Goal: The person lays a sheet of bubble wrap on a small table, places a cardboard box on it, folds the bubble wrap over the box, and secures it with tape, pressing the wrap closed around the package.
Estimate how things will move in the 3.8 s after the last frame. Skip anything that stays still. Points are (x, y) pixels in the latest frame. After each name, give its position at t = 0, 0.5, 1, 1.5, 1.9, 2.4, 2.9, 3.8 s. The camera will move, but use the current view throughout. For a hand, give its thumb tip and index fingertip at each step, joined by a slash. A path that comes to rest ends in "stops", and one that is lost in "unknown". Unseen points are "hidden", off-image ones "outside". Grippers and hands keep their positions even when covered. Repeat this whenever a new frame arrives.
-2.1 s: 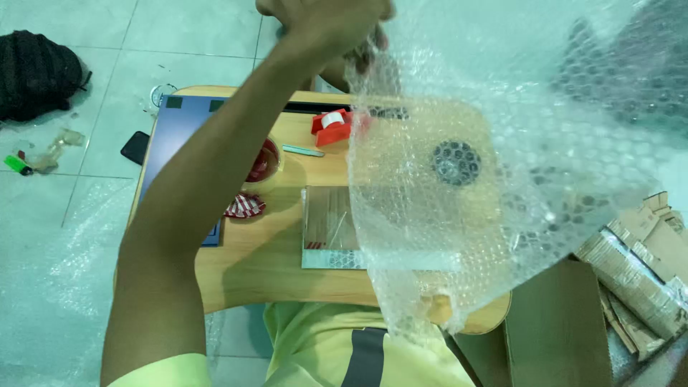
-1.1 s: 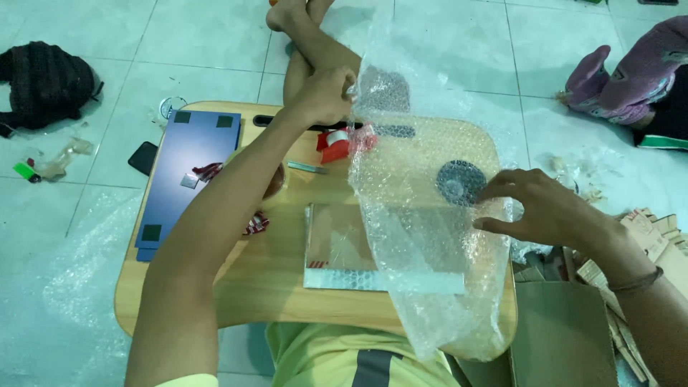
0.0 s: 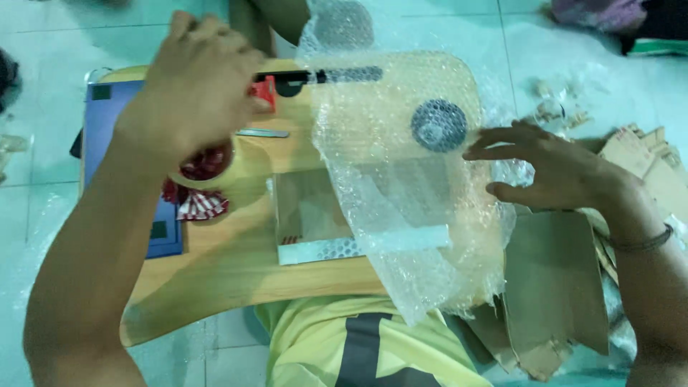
clear bubble wrap sheet: (411, 161) (398, 166) (396, 170) (382, 182) (377, 179) (383, 175) (379, 179) (374, 172)
red tape dispenser: (259, 95) (241, 109) stops
left hand: (259, 105)/(264, 64) (340, 260)/(384, 194) (318, 228)/(351, 191) (276, 236)/(294, 240) (271, 237)/(287, 238) (266, 230)/(288, 230) (263, 265)/(293, 229) (315, 299)/(318, 289)
right hand: (496, 191)/(472, 159) (518, 221)/(474, 151) (503, 220)/(472, 162) (516, 192)/(493, 162) (554, 183)/(541, 163) (512, 247)/(501, 209) (450, 306)/(436, 276) (452, 327)/(438, 285)

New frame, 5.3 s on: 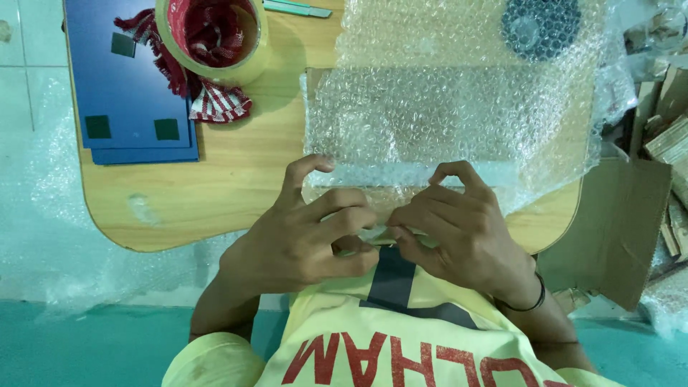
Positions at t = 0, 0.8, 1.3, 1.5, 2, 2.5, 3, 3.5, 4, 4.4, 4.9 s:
clear bubble wrap sheet: (457, 108) (467, 95) (443, 80) (439, 83) (439, 82) (452, 97) (453, 104) (449, 98) (453, 102) (462, 103) (463, 105)
left hand: (370, 236)/(368, 245) (247, 186)/(233, 173) (138, 223)/(119, 212) (151, 220)/(132, 209) (153, 222)/(97, 208) (99, 194)/(73, 208) (294, 152)/(305, 137) (300, 147)/(310, 129) (308, 148)/(313, 135) (304, 138)/(309, 134) (308, 143)/(304, 125)
right hand: (394, 224)/(396, 226) (408, 229)/(408, 225) (413, 234)/(415, 227) (412, 234)/(415, 229) (401, 236)/(405, 229) (399, 252)/(406, 222) (451, 242)/(440, 212) (326, 132)/(317, 113) (334, 133)/(329, 121) (337, 136)/(335, 123) (338, 132)/(341, 122)

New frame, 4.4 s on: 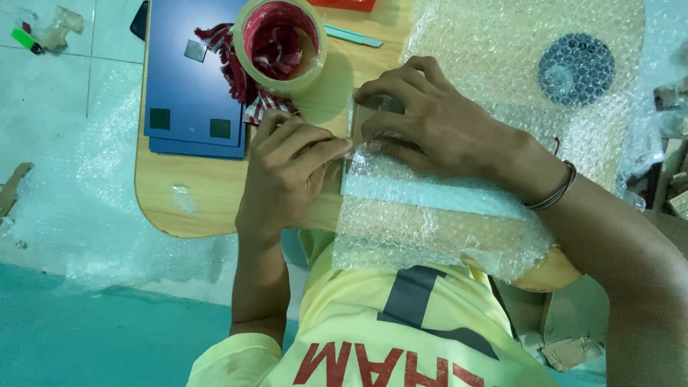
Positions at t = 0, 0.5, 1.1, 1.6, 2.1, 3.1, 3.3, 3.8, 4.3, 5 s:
clear bubble wrap sheet: (495, 129) (496, 131) (499, 131) (499, 128) (499, 127) (474, 124) (475, 127) (488, 127) (492, 129) (488, 133)
left hand: (342, 148)/(348, 145) (351, 153)/(346, 136) (360, 150)/(355, 147) (343, 149)/(333, 163) (301, 137)/(293, 147) (183, 202)/(167, 181) (195, 209)/(177, 181) (255, 263)/(241, 206) (377, 221)/(374, 198) (385, 174)/(383, 146)
right hand: (373, 149)/(372, 137) (374, 146)/(377, 136) (377, 143)/(376, 134) (382, 152)/(372, 141) (383, 145)/(373, 137) (371, 147)/(362, 134) (371, 146)/(365, 135) (369, 149)/(357, 131) (492, 167)/(474, 154) (552, 251)/(561, 241)

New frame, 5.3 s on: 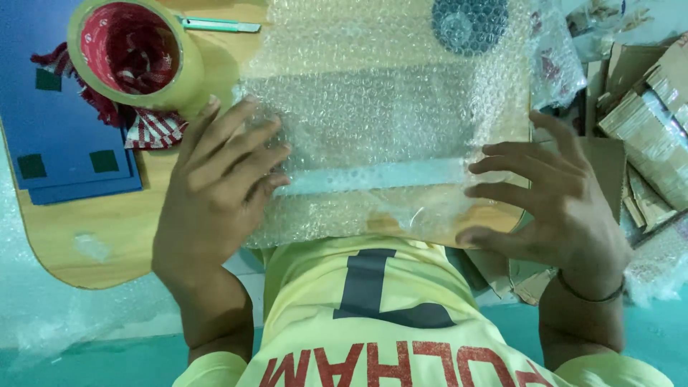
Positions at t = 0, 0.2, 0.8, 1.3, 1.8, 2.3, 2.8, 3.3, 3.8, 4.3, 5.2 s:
clear bubble wrap sheet: (387, 108) (383, 106) (372, 107) (364, 111) (368, 110) (367, 109) (375, 105) (368, 100) (370, 106) (360, 107) (365, 115)
left hand: (290, 174)/(288, 153) (354, 208)/(353, 197) (350, 206)/(352, 167) (432, 221)/(444, 189) (426, 208)/(446, 210) (425, 212)/(436, 226) (204, 233)/(189, 233) (90, 253)/(70, 248) (95, 246)/(37, 248) (108, 252)/(43, 237) (87, 239)/(43, 231)
right hand: (459, 233)/(480, 197) (449, 220)/(447, 185) (470, 227)/(480, 219) (431, 219)/(443, 210) (442, 215)/(445, 206) (440, 205)/(446, 202) (446, 193)/(454, 192) (452, 222)/(468, 203) (444, 227)/(461, 208) (444, 243)/(451, 228) (439, 183)/(455, 173)

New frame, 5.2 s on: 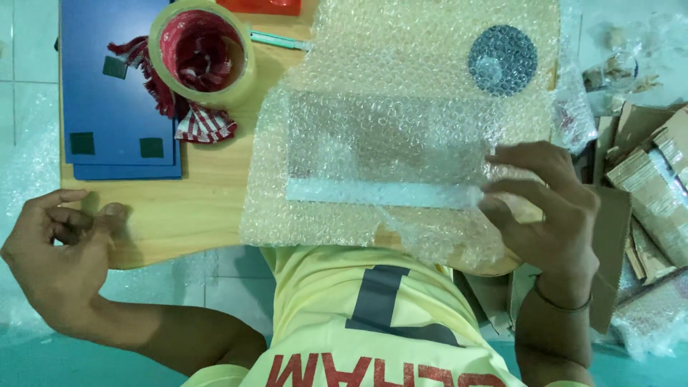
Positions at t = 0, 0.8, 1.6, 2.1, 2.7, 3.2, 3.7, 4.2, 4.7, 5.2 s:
clear bubble wrap sheet: (409, 129) (404, 114) (410, 101) (407, 97) (407, 93) (424, 109) (422, 102) (411, 112) (393, 111) (408, 90)
left hand: (116, 211)/(77, 197) (223, 201)/(207, 188) (543, 109)/(567, 104) (528, 117)/(547, 107) (532, 115)/(608, 73) (577, 139)/(571, 125) (59, 144)/(43, 133) (84, 220)/(71, 215) (145, 256)/(142, 212) (482, 142)/(501, 138)
right hand: (472, 202)/(488, 195) (590, 139)/(595, 113) (572, 124)/(586, 105) (568, 125)/(609, 96) (629, 127)/(663, 117) (593, 149)/(627, 130) (560, 177)/(547, 161) (526, 167)/(534, 142) (541, 179)/(549, 157) (540, 181)/(564, 152)

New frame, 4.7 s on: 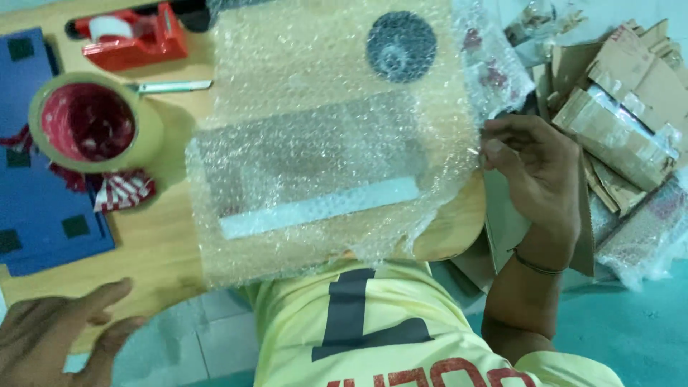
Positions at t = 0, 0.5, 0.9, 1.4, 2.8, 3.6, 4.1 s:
clear bubble wrap sheet: (333, 124) (340, 100) (334, 101) (340, 108) (359, 121) (355, 127) (328, 133)
left hand: (133, 329)/(119, 288) (415, 133)/(434, 123) (455, 121)/(474, 120) (462, 116)/(468, 117) outside (57, 321)/(39, 308) (80, 327)/(60, 297)
right hand: (488, 149)/(490, 126) (490, 151)/(502, 117) (486, 142)/(495, 108) (488, 138)/(504, 107) (482, 151)/(484, 134) (474, 136)/(479, 127) (460, 163)/(468, 143)

